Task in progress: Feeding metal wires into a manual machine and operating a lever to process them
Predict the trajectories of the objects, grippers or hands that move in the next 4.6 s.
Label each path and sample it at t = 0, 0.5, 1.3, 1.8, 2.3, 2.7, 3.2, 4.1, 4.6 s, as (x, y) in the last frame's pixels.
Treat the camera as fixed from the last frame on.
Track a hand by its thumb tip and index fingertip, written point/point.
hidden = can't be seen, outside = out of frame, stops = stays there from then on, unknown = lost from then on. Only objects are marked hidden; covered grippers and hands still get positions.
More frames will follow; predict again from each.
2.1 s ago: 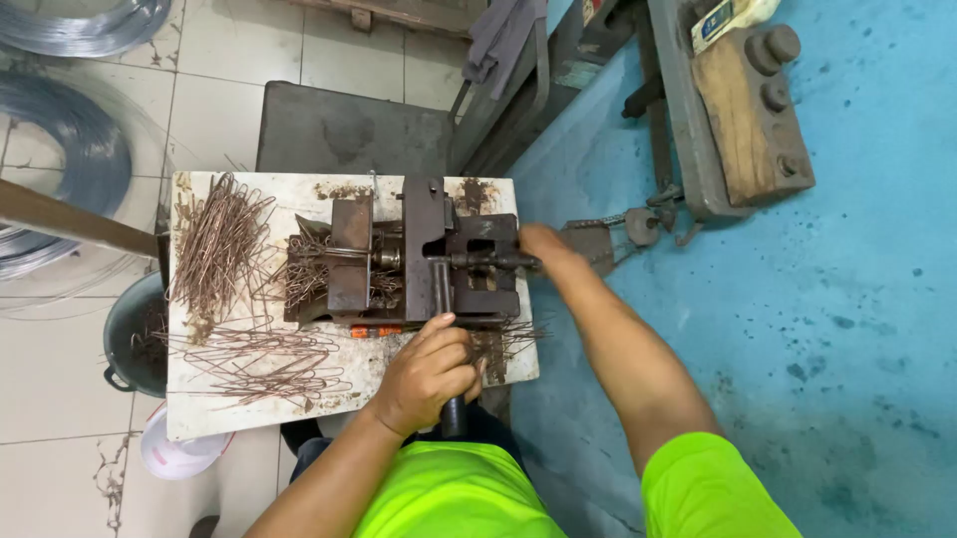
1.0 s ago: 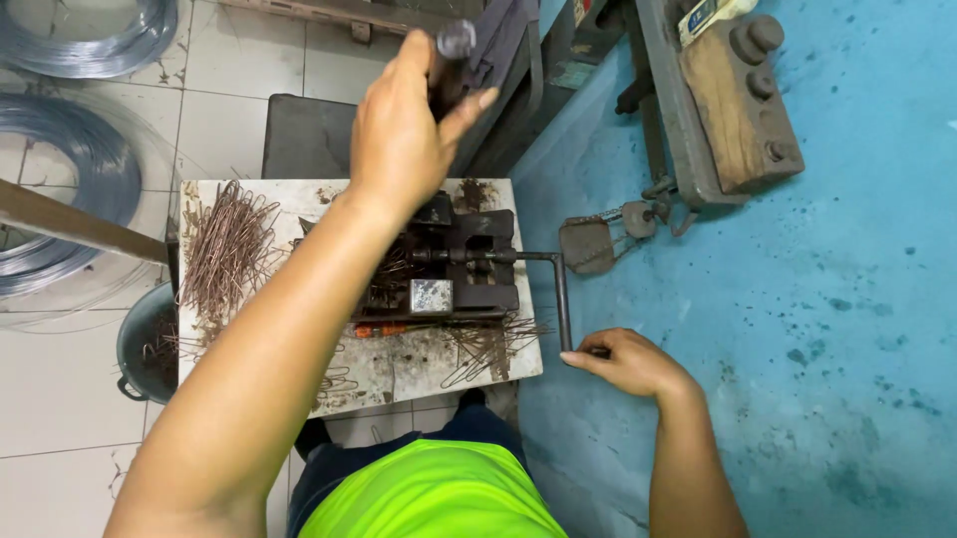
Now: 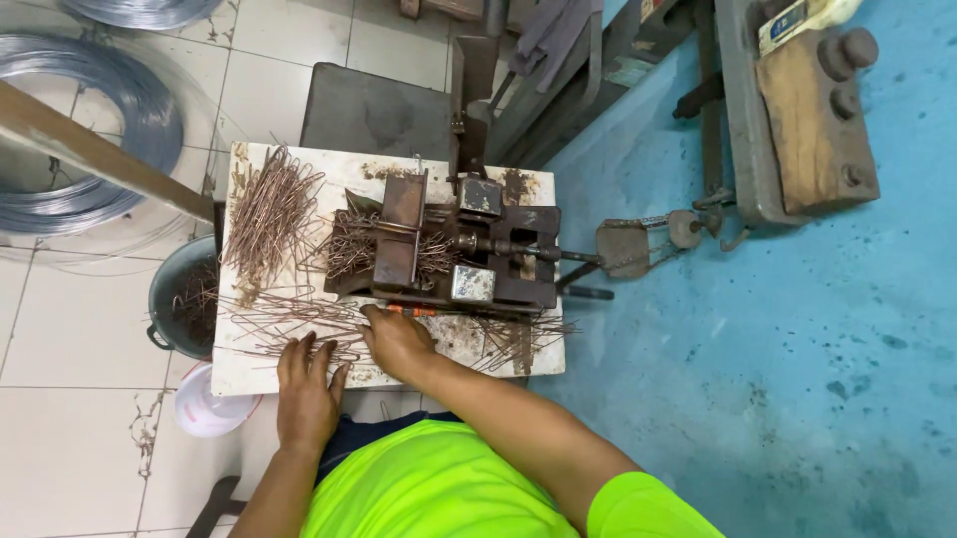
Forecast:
metal hand crank: (577, 273) (577, 273) (577, 273) (577, 273) (577, 273) (577, 273) (595, 292) (574, 275) (569, 280)
bent copper-colored wire: hidden hidden (425, 327) (439, 289) (433, 238) (423, 234) (427, 237) (423, 239) (418, 235)
left hand: (345, 365)/(332, 340) (347, 362)/(330, 336) (430, 320)/(431, 320) (419, 291)/(418, 284) (444, 288)/(429, 238) (451, 260)/(435, 244) (412, 262)/(424, 240) (418, 275)/(451, 218) (487, 118)/(461, 49)
right hand: (362, 328)/(367, 319) (397, 342)/(399, 338) (473, 377)/(473, 366) (518, 307)/(516, 302) (485, 250)/(488, 246) (459, 282)/(458, 282) (595, 300)/(610, 272) (557, 296)/(563, 280) (536, 336)/(547, 304)

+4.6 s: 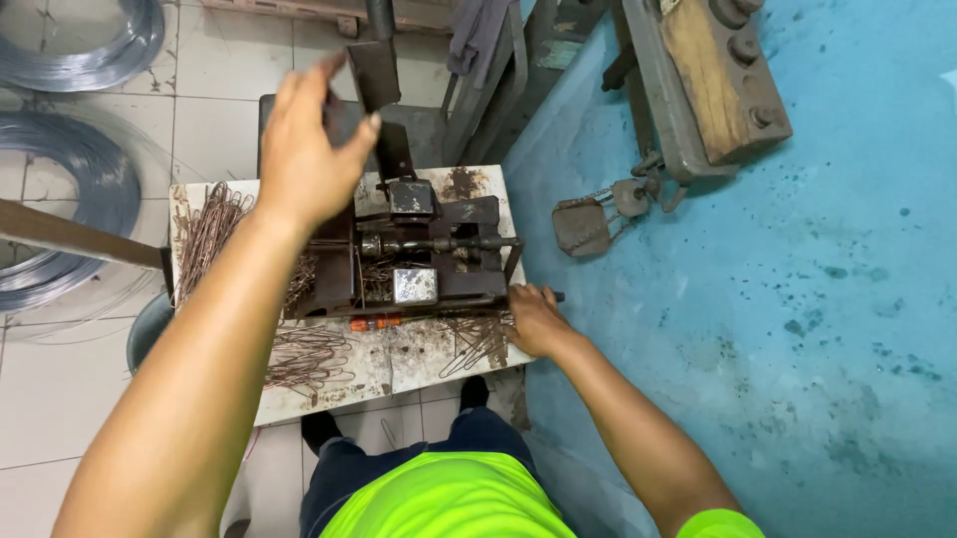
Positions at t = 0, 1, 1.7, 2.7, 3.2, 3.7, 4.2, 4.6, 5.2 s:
black metal clamp lever: (378, 57) (425, 279) (429, 279) (430, 277) (428, 276) (427, 272) (413, 145) (381, 58) (380, 48)
metal hand crank: (513, 265) (505, 258) (504, 256) (518, 172) (537, 274) (512, 205) (564, 319) (565, 307) (537, 282)
left hand: (379, 119)/(340, 56) (468, 355)/(454, 358) (479, 360)/(460, 358) (471, 346)/(454, 359) (471, 347)/(455, 358) (476, 357)/(456, 359) (471, 75)/(426, 89) (393, 74)/outside (358, 258)/(374, 238)
right hand: (499, 326)/(507, 293) (515, 328)/(523, 308) (526, 331)/(524, 318) (548, 136)/(556, 110) (580, 346)/(579, 335) (510, 185)/(516, 175) (566, 358)/(589, 365) (556, 351)/(562, 350) (534, 333)/(544, 321)

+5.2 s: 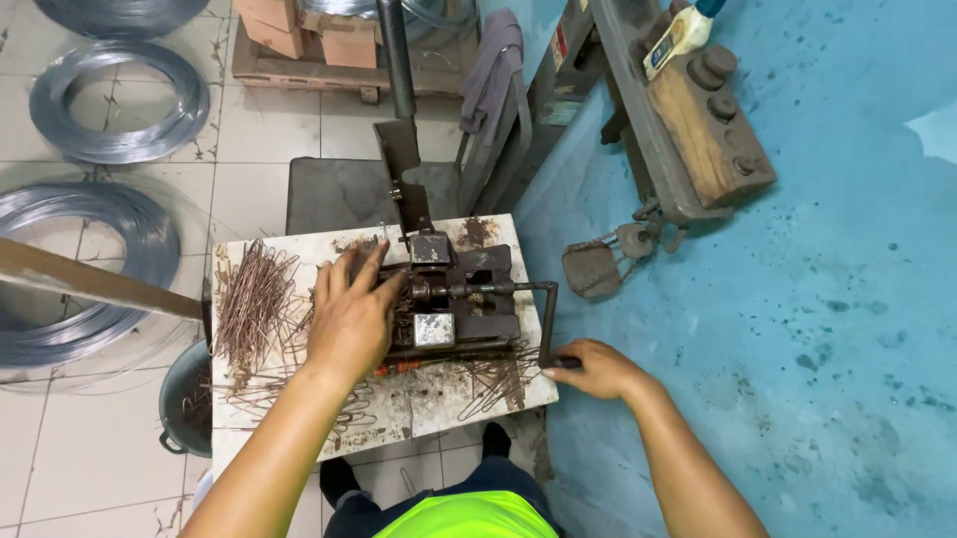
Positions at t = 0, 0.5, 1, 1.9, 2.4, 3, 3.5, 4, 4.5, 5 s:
metal hand crank: (547, 324) (531, 280) (531, 280) (531, 280) (531, 280) (531, 280) (531, 280) (550, 306) (526, 243) (531, 318)
bent copper-colored wire: hidden hidden hidden (408, 379) (400, 323) (391, 291) (386, 291) (384, 288) (375, 293) (371, 293)
left hand: (385, 305)/(399, 287) (316, 430)/(317, 413) (308, 458)/(316, 442) (420, 398)/(421, 384) (399, 331)/(401, 322) (395, 337)/(382, 297) (386, 315)/(386, 315) (382, 322)/(384, 297) (377, 326)/(393, 264) (415, 217)/(385, 175)
right hand: (548, 374)/(558, 362) (376, 399)/(371, 375) (371, 385)/(367, 372) (416, 390)/(413, 370) (475, 349)/(472, 342) (441, 292)/(441, 287) (387, 375)/(395, 366) (534, 329)/(545, 319) (528, 298)/(528, 237) (519, 379)/(526, 341)

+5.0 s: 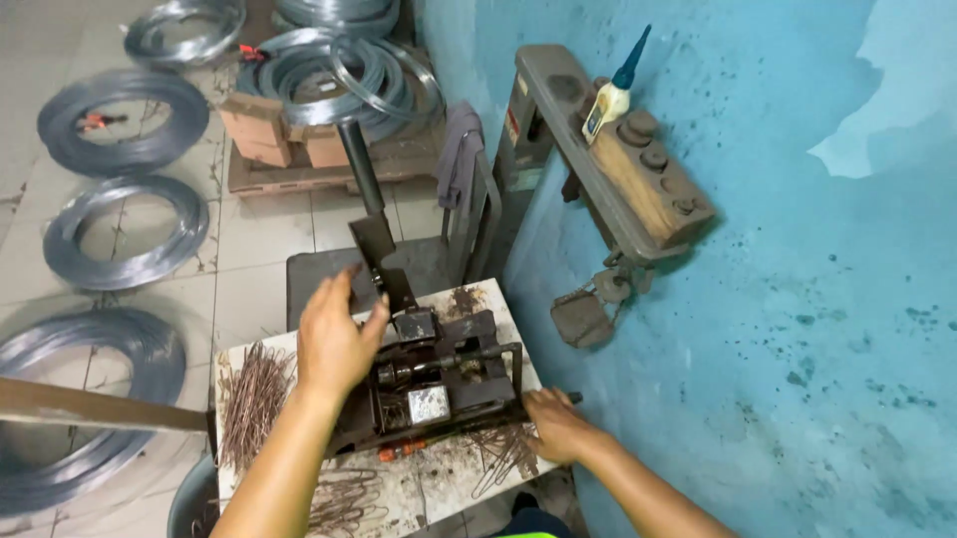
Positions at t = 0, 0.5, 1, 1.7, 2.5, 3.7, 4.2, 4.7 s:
black metal clamp lever: (374, 218) (385, 248) (437, 394) (440, 391) (440, 394) (433, 374) (384, 232) (375, 220)
metal hand crank: (517, 375) (567, 347) (506, 352) (503, 341) (498, 365) (535, 400) (570, 428) (559, 410)
left hand: (387, 300)/(357, 268) (414, 218)/(405, 235) (480, 458)/(466, 464) (485, 455)/(469, 460) (484, 446)/(463, 463) (482, 406)/(467, 421) (399, 224)/(367, 204) (382, 299)/(379, 249)
right hand: (519, 438)/(521, 398) (581, 357)/(583, 341) (516, 379)/(517, 369) (512, 360)/(520, 364) (587, 452)/(589, 440) (570, 420)/(590, 429) (567, 438)/(587, 445) (557, 434)/(575, 430)

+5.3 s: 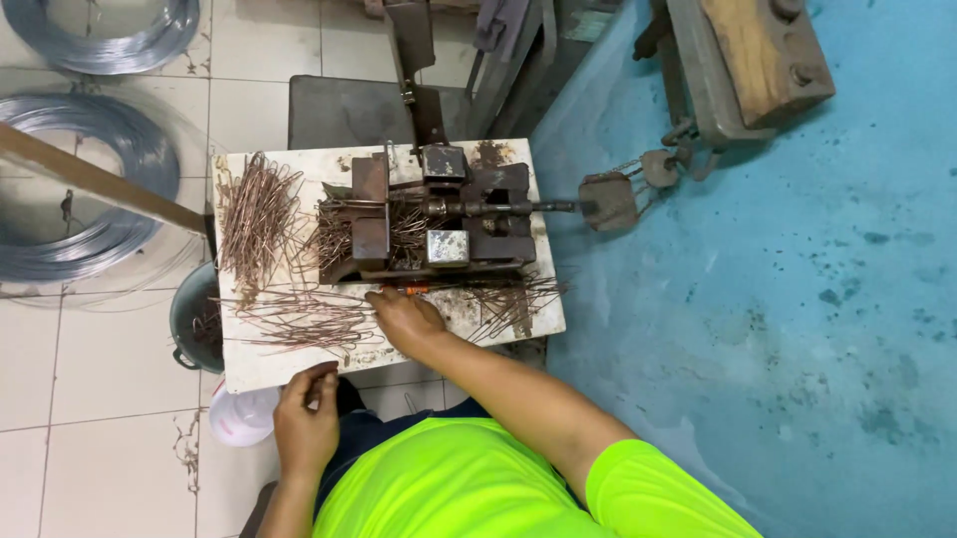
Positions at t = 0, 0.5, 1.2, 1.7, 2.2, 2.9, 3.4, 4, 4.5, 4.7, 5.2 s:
black metal clamp lever: (410, 22) (410, 22) (410, 22) (410, 22) (410, 22) (410, 22) (410, 22) (410, 22) (410, 22) (422, 19) (455, 229)
metal hand crank: (574, 206) (574, 206) (574, 206) (574, 206) (574, 206) (574, 206) (562, 239) (553, 232) (574, 267) (611, 276) (561, 140)
bent copper-colored wire: hidden hidden (459, 291) (413, 238) (406, 202) (392, 200) (383, 202) (387, 206) (381, 204) (378, 203) (371, 201)
left hand: (329, 379)/(333, 371) (342, 362)/(350, 352) (450, 284)/(452, 279) (358, 243)/(384, 232) (408, 244)/(395, 203) (394, 234)/(396, 213) (395, 244)/(394, 210) (396, 248)/(411, 185) outside outside (510, 292)/(489, 294)
right hand: (390, 319)/(368, 294) (389, 311)/(390, 310) (476, 313)/(473, 295) (508, 252)/(509, 247) (458, 202)/(458, 198) (488, 247)/(485, 235) (538, 241)/(551, 243) (543, 270)/(547, 248) (555, 329)/(551, 299) (597, 331)/(585, 304) (559, 102)/(564, 78)

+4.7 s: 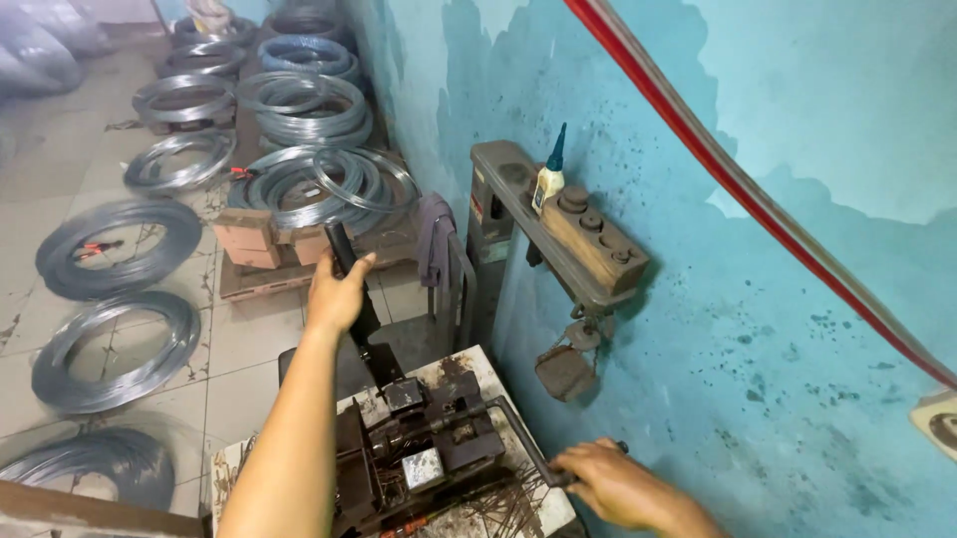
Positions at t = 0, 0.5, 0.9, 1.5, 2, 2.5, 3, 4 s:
black metal clamp lever: (359, 306) (412, 437) (420, 442) (416, 439) (418, 439) (419, 443) (420, 444) (413, 409)
metal hand crank: (526, 441) (481, 348) (508, 434) (503, 412) (481, 364) (487, 356) (512, 433) (541, 430)
left hand: (370, 256)/(336, 247) (466, 482)/(451, 490) (474, 493)/(460, 501) (465, 482)/(454, 503) (467, 484)/(456, 504) (465, 484)/(454, 504) (462, 480)/(452, 505) (430, 366)/(411, 394)
right hand: (568, 493)/(551, 471) (478, 316)/(476, 299) (541, 487)/(532, 474) (516, 440)/(526, 437) (479, 341)/(476, 330) (519, 337)/(524, 318) (554, 499)/(571, 482) (584, 485)/(579, 471)

